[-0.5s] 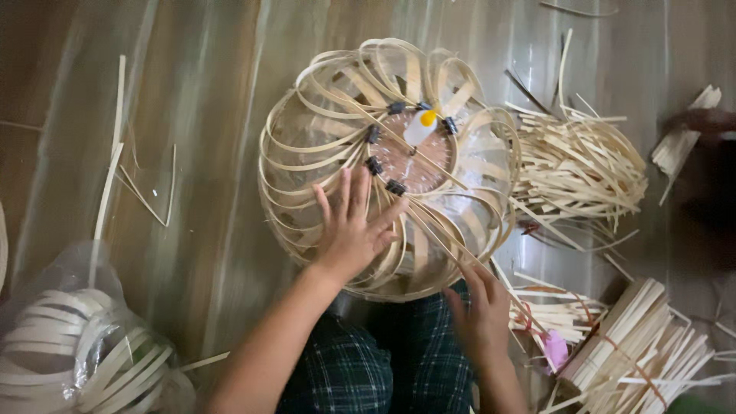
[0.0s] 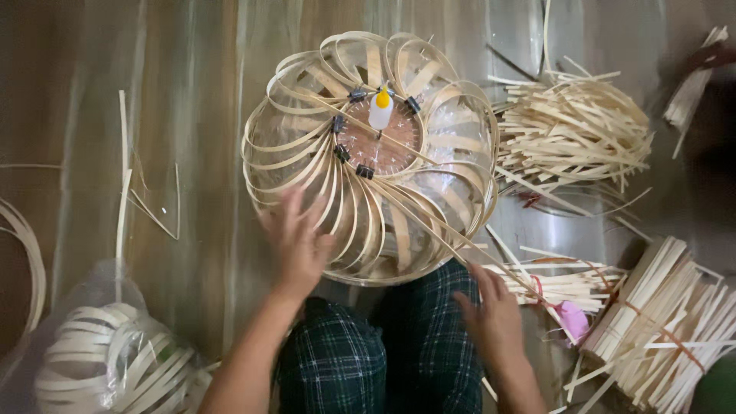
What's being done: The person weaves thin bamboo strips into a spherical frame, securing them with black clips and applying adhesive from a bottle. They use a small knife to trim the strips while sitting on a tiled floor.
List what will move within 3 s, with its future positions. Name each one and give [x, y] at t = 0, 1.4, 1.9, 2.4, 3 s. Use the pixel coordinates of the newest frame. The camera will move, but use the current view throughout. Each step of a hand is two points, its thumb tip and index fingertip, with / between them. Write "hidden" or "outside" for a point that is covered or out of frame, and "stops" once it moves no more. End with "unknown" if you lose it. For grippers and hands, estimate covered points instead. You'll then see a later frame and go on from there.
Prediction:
small knife with wooden handle: hidden [514, 347] [437, 310] [412, 278] [354, 261]
left hand: [330, 234]/[319, 198] [304, 271]/[310, 259] [282, 285]/[289, 271] [346, 289]/[347, 248] [373, 271]/[369, 249]
right hand: [457, 296]/[476, 263] [485, 341]/[491, 324] [413, 312]/[415, 293] [396, 288]/[396, 266] [487, 279]/[491, 268]

